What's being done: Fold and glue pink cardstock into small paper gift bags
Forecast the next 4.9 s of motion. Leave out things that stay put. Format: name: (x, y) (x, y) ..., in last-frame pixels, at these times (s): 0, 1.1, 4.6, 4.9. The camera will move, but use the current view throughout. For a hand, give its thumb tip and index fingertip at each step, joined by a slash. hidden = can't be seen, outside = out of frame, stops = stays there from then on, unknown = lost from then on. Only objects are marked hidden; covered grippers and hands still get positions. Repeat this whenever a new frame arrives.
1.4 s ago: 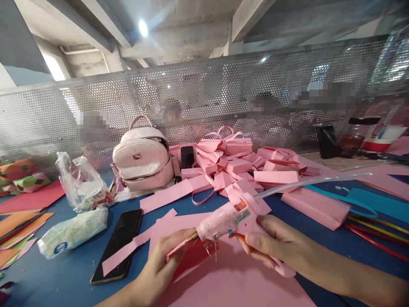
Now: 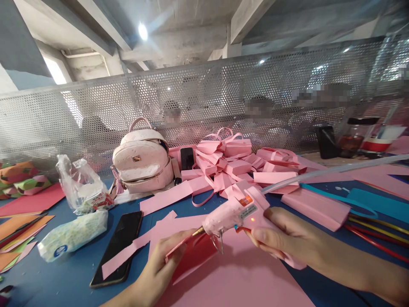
partly folded pink paper bag: (193, 252) (193, 250) (185, 241) (172, 270)
left hand: (184, 246)/(199, 229) (184, 244)/(197, 239) (180, 225)/(183, 230) (179, 250)/(172, 251)
right hand: (246, 225)/(264, 241) (253, 225)/(280, 246) unknown

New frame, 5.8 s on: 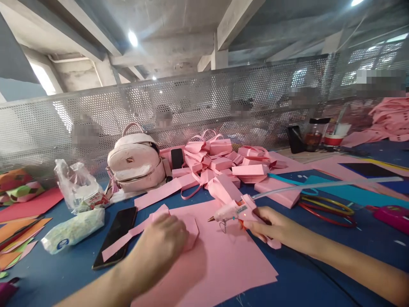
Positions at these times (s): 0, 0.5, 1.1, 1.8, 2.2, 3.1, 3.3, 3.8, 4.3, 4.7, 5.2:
pink hot glue gun: (243, 212) (218, 210) (218, 206) (217, 208) (217, 209) (217, 212) (217, 213) (217, 213) (242, 213) (274, 201) (278, 201)
partly folded pink paper bag: (174, 227) (168, 230) (170, 222) (169, 221) (169, 221) (167, 222) stops
left hand: (184, 231)/(180, 242) (186, 254)/(190, 245) (182, 241)/(186, 235) (184, 238)/(190, 229) (184, 238)/(190, 231) (181, 242)/(185, 234) (180, 242)/(184, 235) (176, 241)/(181, 236) (172, 240)/(179, 238) (174, 240)/(180, 239) (170, 242)/(180, 240)
right hand: (239, 219)/(254, 230) (217, 216)/(224, 228) (221, 214)/(228, 227) (219, 218)/(225, 230) (218, 218)/(224, 231) (217, 224)/(228, 237) (217, 224)/(230, 237) (217, 224)/(229, 236) (242, 220)/(248, 230) (271, 206)/(295, 224) (284, 213)/(281, 211)

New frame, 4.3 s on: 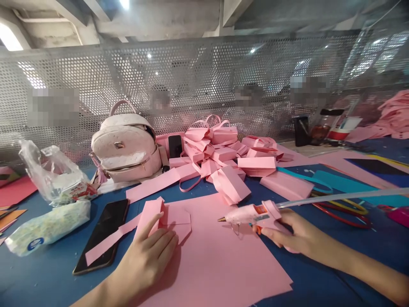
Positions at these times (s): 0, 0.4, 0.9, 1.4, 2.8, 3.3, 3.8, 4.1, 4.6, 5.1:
pink hot glue gun: (262, 217) (299, 202) (298, 200) (294, 199) stops
partly folded pink paper bag: (162, 223) (163, 222) (164, 223) (164, 220) (177, 226) (176, 228) (176, 227) (177, 229) stops
left hand: (172, 244)/(180, 240) (174, 244)/(181, 241) (170, 248)/(182, 244) (164, 240)/(176, 247) (173, 244)/(175, 250) (172, 244)/(174, 251) (173, 245)/(176, 253) (175, 245)/(177, 253) (174, 246)/(179, 255) (176, 248)/(180, 256)
right hand: (256, 223)/(261, 232) (288, 205)/(317, 228) (299, 212)/(294, 210) (274, 264)/(254, 247) (193, 233)/(193, 240) (194, 234)/(192, 241) (193, 236)/(191, 243) (192, 237)/(191, 243) (192, 238)/(190, 246) (192, 240)/(191, 248)

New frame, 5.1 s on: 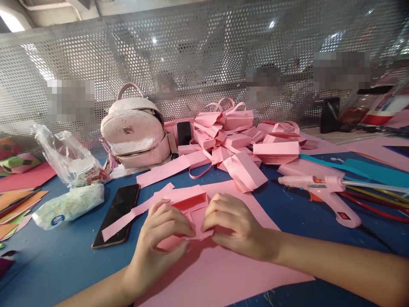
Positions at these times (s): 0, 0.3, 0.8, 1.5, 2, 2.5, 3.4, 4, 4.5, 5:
left hand: (190, 231)/(195, 240) (193, 232)/(197, 240) (194, 234)/(196, 242) (189, 230)/(192, 234) (187, 229)/(189, 234) (189, 230)/(190, 234) stops
right hand: (207, 225)/(206, 233) (207, 225)/(207, 232) (208, 225)/(206, 234) (210, 220)/(212, 227) (210, 221)/(210, 227) stops

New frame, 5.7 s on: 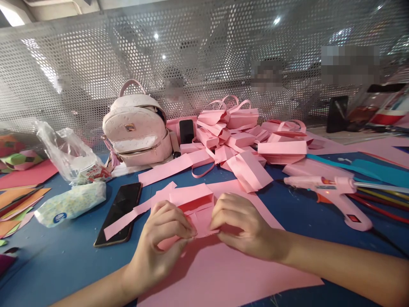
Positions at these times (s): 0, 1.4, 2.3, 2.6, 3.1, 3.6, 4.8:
left hand: (190, 232)/(194, 244) (205, 243)/(191, 238) (199, 239)/(190, 241) (201, 242)/(191, 241) (199, 239)/(188, 239) (196, 237)/(188, 238) (202, 241)/(191, 238)

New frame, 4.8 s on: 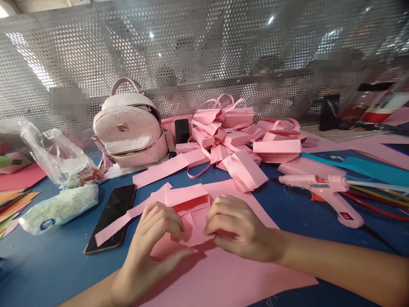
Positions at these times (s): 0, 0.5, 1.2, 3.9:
left hand: (196, 245)/(184, 243) (193, 243)/(182, 241) (195, 246)/(185, 246) (189, 291)/outside

